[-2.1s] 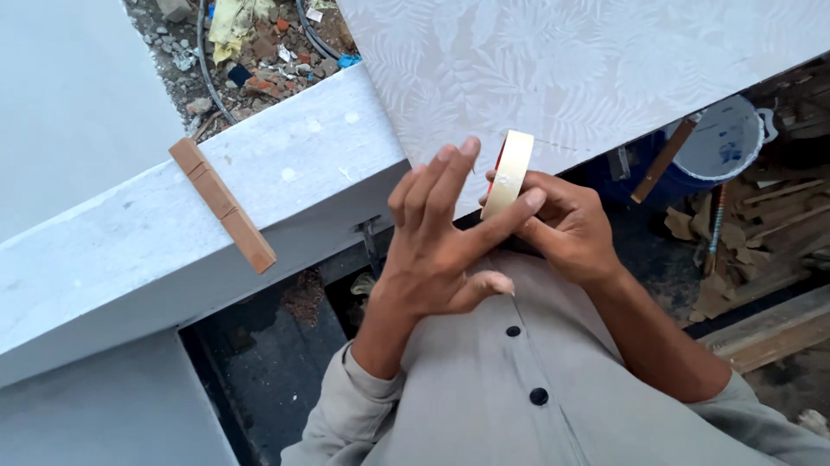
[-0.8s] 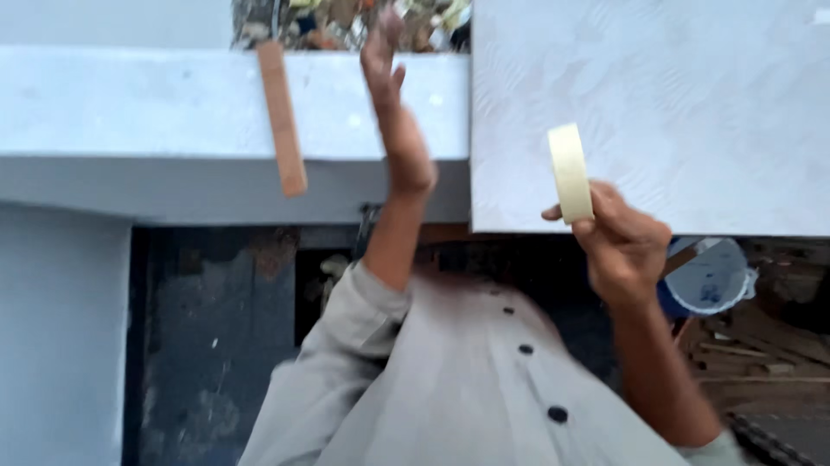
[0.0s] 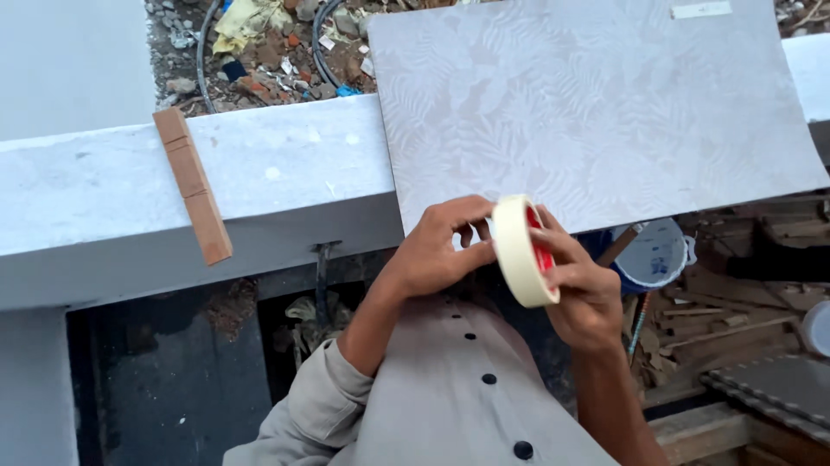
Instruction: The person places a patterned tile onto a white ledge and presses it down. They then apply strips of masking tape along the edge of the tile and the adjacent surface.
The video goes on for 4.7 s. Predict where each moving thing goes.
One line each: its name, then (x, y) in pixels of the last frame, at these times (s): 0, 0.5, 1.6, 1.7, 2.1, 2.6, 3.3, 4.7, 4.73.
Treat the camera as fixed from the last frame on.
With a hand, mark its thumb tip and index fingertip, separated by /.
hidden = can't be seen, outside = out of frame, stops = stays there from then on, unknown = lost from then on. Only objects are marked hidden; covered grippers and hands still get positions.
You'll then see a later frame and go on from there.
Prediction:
masking tape roll with red core: (525, 251) (540, 228) (523, 222) (518, 225) (518, 236) (576, 265) (746, 225) (695, 200) (693, 200)
left hand: (497, 249)/(509, 211) (506, 206)/(499, 198) (486, 217)/(495, 168) (495, 229)/(509, 180) (501, 230)/(511, 216) (574, 249)/(585, 245) (769, 192)/(767, 191) (710, 137)/(705, 107) (711, 137)/(704, 104)
right hand: (539, 280)/(537, 276) (556, 258)/(549, 243) (508, 248)/(508, 241) (508, 250)/(507, 244) (511, 262)/(510, 247) (532, 283)/(543, 284) (739, 225)/(706, 253) (705, 183)/(680, 213) (704, 184)/(679, 214)

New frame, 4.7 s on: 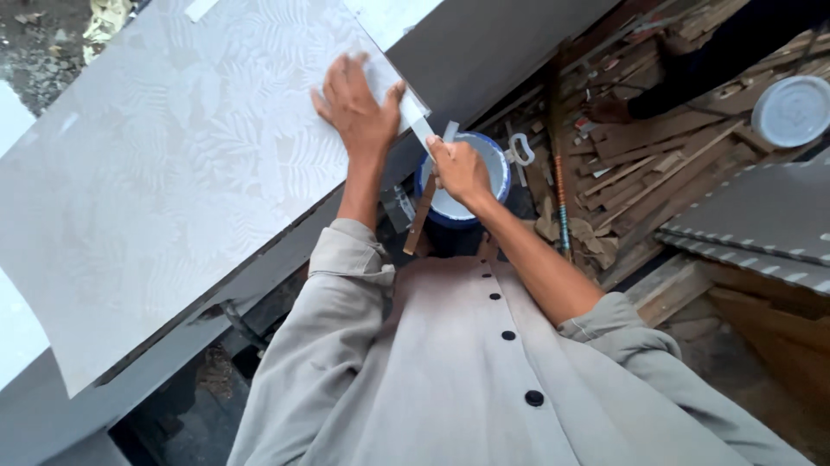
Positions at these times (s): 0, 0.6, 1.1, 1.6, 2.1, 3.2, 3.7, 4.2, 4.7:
masking tape roll with red core: (436, 155) (440, 152) (427, 140) (450, 166) (470, 191) (493, 227) (459, 262) (475, 221) (460, 181)
left hand: (400, 87)/(365, 61) (394, 135)/(398, 88) (392, 134)/(401, 84) (429, 128)/(431, 73) (433, 130)/(474, 83) (385, 192)/(390, 165) (371, 251)/(359, 207) (408, 223)/(401, 159) (449, 185)/(449, 167)
right hand: (430, 137)/(437, 174) (434, 141)/(436, 173) (428, 127)/(425, 155) (434, 131)/(420, 144) (477, 161)/(476, 180) (492, 203)/(488, 211) (468, 241)/(461, 245) (463, 240)/(460, 225) (441, 203)/(441, 189)

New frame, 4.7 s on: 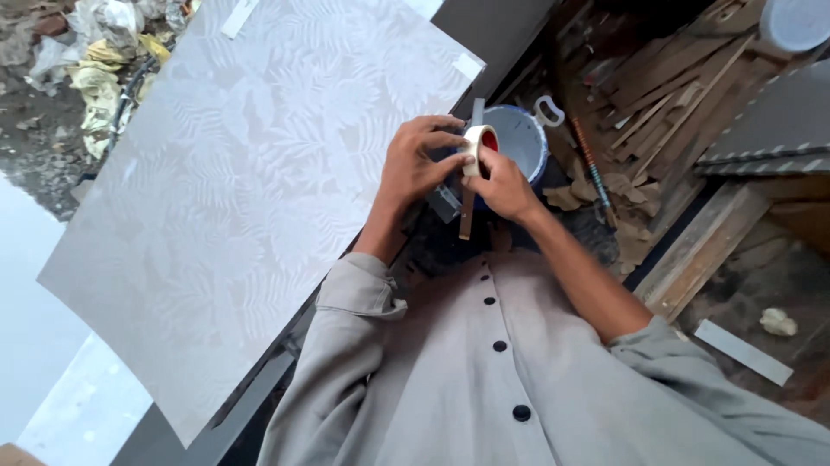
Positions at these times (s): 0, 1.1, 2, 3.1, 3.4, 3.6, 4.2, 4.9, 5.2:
masking tape roll with red core: (480, 151) (461, 135) (465, 161) (477, 161) (463, 155) (456, 167) (438, 196) (491, 210) (482, 201)
left hand: (469, 157)/(465, 140) (417, 84)/(390, 73) (450, 133)/(441, 129) (441, 104)/(368, 69) (442, 113)/(400, 84) (456, 140)/(421, 87) (430, 123)/(457, 79) (404, 192)/(419, 150) (450, 193)/(446, 162)
right hand: (466, 178)/(463, 164) (456, 121)/(466, 148) (469, 156)/(470, 181) (468, 145)/(474, 171) (460, 143)/(461, 169) (461, 143)/(453, 163) (450, 170)/(435, 175) (494, 202)/(486, 204) (470, 221)/(469, 207)

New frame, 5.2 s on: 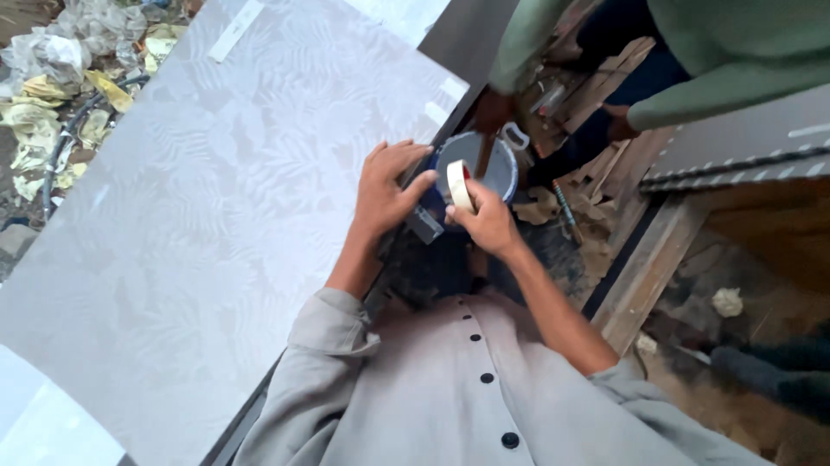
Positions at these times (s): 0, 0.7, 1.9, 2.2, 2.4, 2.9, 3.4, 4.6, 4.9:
masking tape roll with red core: (460, 189) (457, 178) (433, 164) (422, 165) (411, 166) (422, 185) (483, 215) (462, 198) (460, 197)
left hand: (433, 179)/(427, 150) (433, 135)/(422, 135) (405, 158)/(426, 103) (404, 162)/(428, 101) (413, 161)/(425, 94) (434, 126)/(474, 70) (401, 231)/(384, 173) (457, 207)/(454, 182) (451, 200)/(444, 192)
right hand: (450, 208)/(448, 196) (449, 160)/(453, 189) (435, 149)/(432, 171) (424, 149)/(418, 170) (414, 151)/(404, 160) (433, 143)/(420, 156) (481, 198)/(475, 206) (462, 224)/(446, 201) (454, 222)/(443, 203)

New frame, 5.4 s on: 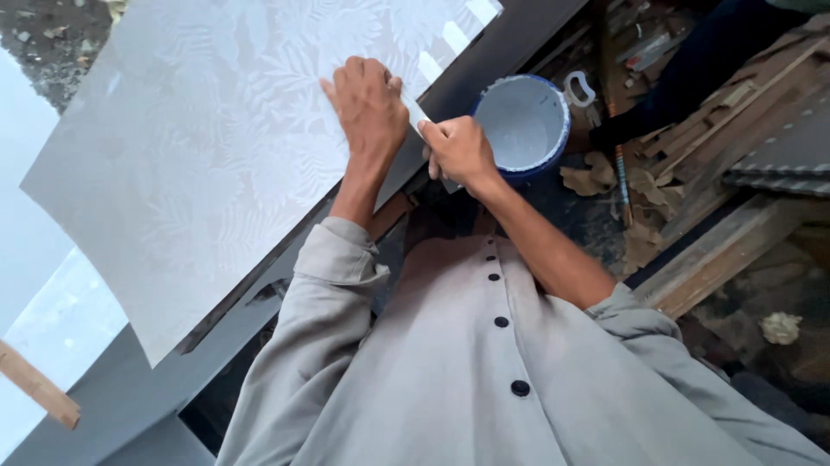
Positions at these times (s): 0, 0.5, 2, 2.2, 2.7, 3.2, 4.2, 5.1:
masking tape roll with red core: (432, 142) (433, 140) hidden (416, 185) (492, 169) (467, 110) (472, 123) (455, 125)
left hand: (395, 79)/(386, 79) (402, 117)/(386, 73) (417, 113)/(449, 56) (418, 99)/(456, 54) (401, 143)/(401, 89) (389, 140)/(389, 111) (361, 151)/(361, 126) (298, 206)/(305, 186)
right hand: (420, 119)/(428, 156) (428, 119)/(434, 154) (413, 114)/(399, 126) (410, 145)/(412, 165) (483, 147)/(479, 159) (447, 140)/(448, 96) (467, 131)/(464, 110) (428, 145)/(434, 116)

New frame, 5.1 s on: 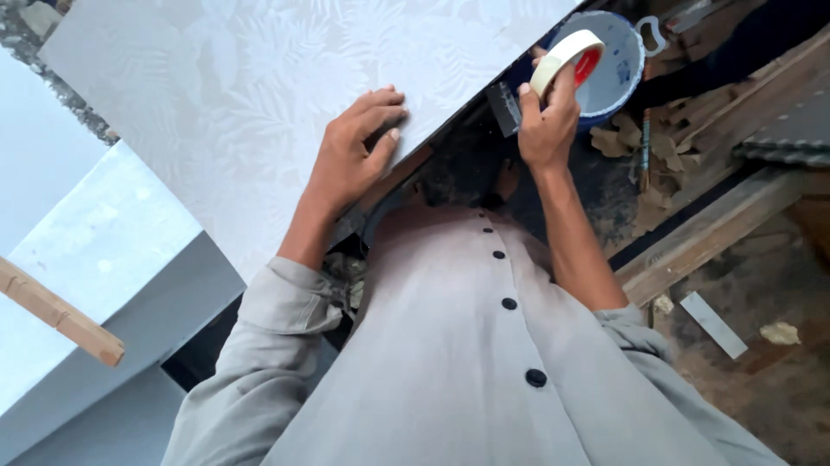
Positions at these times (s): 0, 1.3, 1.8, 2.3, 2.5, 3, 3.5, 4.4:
masking tape roll with red core: (567, 65) (540, 127) hidden hidden hidden (505, 189) (458, 159) (477, 148)
left hand: (392, 136)/(402, 113) (336, 158)/(335, 128) (316, 169)/(314, 139) (321, 160)/(317, 127) (323, 163)/(315, 127) (362, 153)/(356, 121) (391, 113)/(405, 108) (391, 123)/(395, 102)
right hand: (529, 85)/(543, 51) (549, 121)/(541, 109) (462, 75)/(438, 62) (446, 74)/(422, 62) (466, 83)/(445, 74) (573, 182)/(514, 167) (496, 135)/(453, 125) (466, 139)/(464, 122)

